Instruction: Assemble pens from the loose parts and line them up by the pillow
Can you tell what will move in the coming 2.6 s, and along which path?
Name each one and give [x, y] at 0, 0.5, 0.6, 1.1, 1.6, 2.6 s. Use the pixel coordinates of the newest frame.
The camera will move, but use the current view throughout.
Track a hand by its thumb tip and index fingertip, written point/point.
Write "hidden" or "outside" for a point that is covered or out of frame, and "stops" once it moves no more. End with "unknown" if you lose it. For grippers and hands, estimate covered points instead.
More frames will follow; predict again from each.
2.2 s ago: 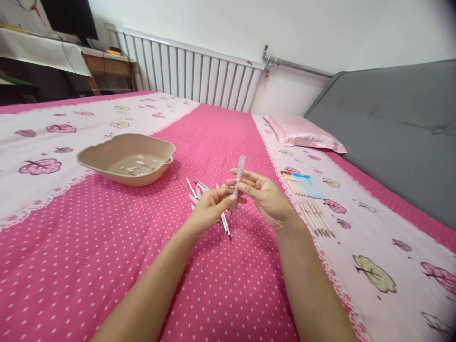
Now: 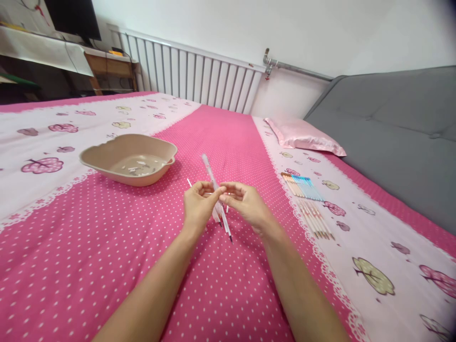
translucent pale purple pen: [213, 180] [213, 179] [212, 180] [212, 183] [216, 181] [277, 220]
left hand: [229, 188]/[217, 189] [226, 185]/[215, 186] [221, 180]/[213, 181] [207, 176]/[206, 178] [207, 176]/[208, 179] [186, 266]/[172, 234]
right hand: [218, 197]/[220, 187] [219, 204]/[221, 195] [219, 205]/[221, 196] [225, 202]/[224, 196] [228, 198]/[227, 194] [286, 240]/[286, 235]

